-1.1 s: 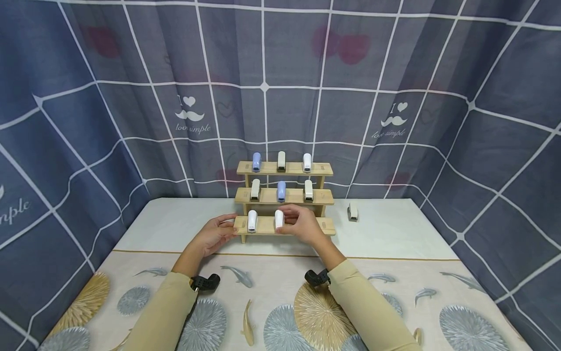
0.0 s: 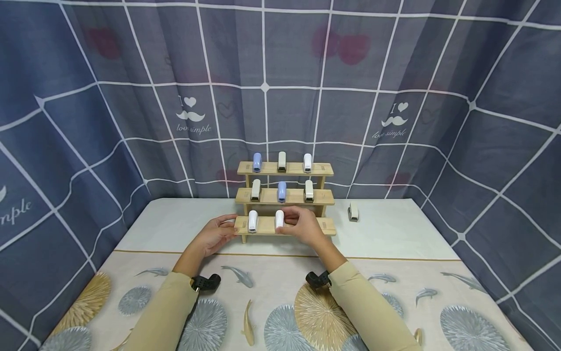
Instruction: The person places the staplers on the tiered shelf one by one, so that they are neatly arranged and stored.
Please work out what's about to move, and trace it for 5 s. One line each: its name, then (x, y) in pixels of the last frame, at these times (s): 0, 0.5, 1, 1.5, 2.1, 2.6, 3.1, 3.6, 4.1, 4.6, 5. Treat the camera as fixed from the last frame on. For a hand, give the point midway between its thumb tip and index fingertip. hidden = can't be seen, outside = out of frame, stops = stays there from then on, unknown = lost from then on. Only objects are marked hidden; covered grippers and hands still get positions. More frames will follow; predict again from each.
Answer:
right hand: (275, 222) (284, 223) (295, 226) (312, 228) (333, 226) (348, 218) (353, 209) stops

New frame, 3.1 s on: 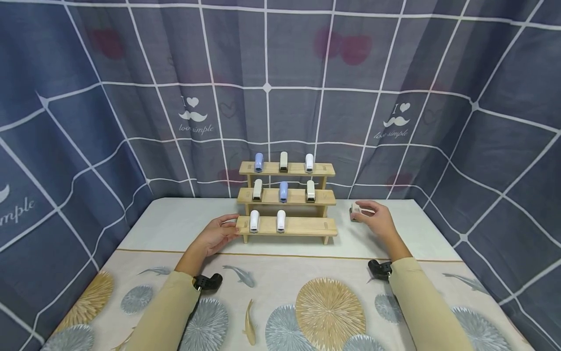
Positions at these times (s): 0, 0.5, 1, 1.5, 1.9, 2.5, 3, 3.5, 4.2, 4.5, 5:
cream mini stapler: (355, 212) (354, 212) (355, 210) (355, 210) (355, 210) (355, 210) (352, 213) (347, 213) (343, 215) (338, 216) (324, 219)
right hand: (355, 209) (354, 208) (354, 209) (353, 211) (353, 212) (353, 212) (350, 214) (346, 214) (341, 217) (336, 218) (322, 222)

